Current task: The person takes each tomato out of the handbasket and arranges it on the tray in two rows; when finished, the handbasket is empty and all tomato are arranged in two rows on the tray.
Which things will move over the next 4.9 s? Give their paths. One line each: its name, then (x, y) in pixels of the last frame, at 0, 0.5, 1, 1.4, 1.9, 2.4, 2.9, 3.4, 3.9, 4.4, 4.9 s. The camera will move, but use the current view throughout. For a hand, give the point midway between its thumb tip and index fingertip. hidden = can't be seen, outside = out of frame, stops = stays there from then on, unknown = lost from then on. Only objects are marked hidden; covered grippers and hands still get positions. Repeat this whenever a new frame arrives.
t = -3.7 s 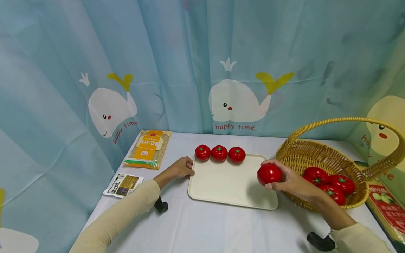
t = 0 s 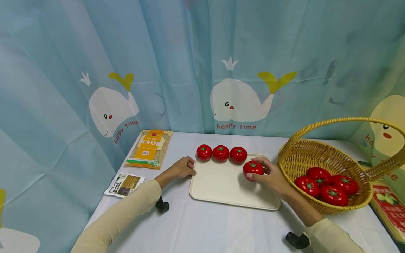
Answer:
red tomato: (254, 171) (255, 169) (255, 167) (255, 166) (255, 165) (257, 163) (258, 161) (257, 160) (257, 158) stops
right hand: (258, 167) (260, 165) (261, 162) (261, 162) (261, 160) (262, 158) (264, 157) (264, 155) stops

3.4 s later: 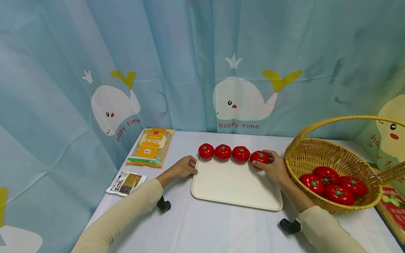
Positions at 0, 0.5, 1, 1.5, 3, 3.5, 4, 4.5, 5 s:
red tomato: (325, 176) (325, 176) (325, 176) (325, 176) (325, 176) (325, 176) (325, 176) (332, 168) (328, 170)
right hand: (267, 155) (268, 154) (268, 153) (268, 152) (278, 174) (312, 169) (329, 166) (335, 154) (341, 154)

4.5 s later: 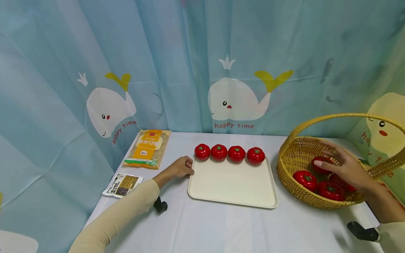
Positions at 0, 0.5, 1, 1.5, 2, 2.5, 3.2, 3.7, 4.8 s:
red tomato: (323, 165) (320, 167) (319, 166) (308, 163) (308, 163) (308, 163) (300, 160) (299, 159) (303, 153)
right hand: (327, 151) (333, 151) (330, 157) (320, 152) (321, 149) (316, 153) (310, 153) (306, 156) (307, 153)

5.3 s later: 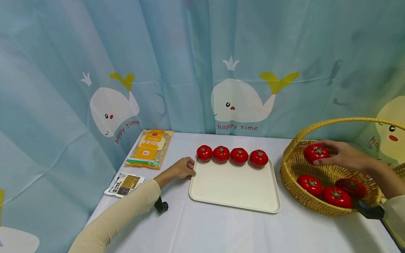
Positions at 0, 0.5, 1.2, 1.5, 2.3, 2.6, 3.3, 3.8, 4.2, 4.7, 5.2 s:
red tomato: (316, 154) (320, 156) (315, 162) (306, 165) (274, 170) (267, 169) (257, 168) (248, 167) (239, 168) (226, 168) (219, 168)
right hand: (323, 153) (326, 155) (321, 161) (314, 164) (279, 169) (272, 169) (261, 167) (254, 167) (244, 167) (232, 166) (225, 168)

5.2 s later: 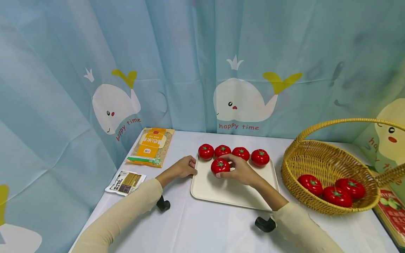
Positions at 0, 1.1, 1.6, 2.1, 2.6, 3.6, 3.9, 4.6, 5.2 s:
red tomato: (220, 167) (211, 169) (208, 168) stops
right hand: (227, 166) (217, 168) (214, 167) (215, 169) (216, 169) (257, 163) (282, 164) (348, 169) (351, 169)

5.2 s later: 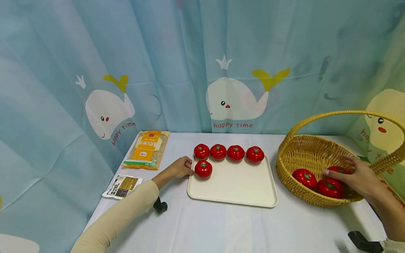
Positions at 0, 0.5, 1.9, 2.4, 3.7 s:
red tomato: (339, 174) (314, 164) (293, 159) stops
right hand: (343, 161) (333, 154) (314, 142) (307, 144) (298, 155)

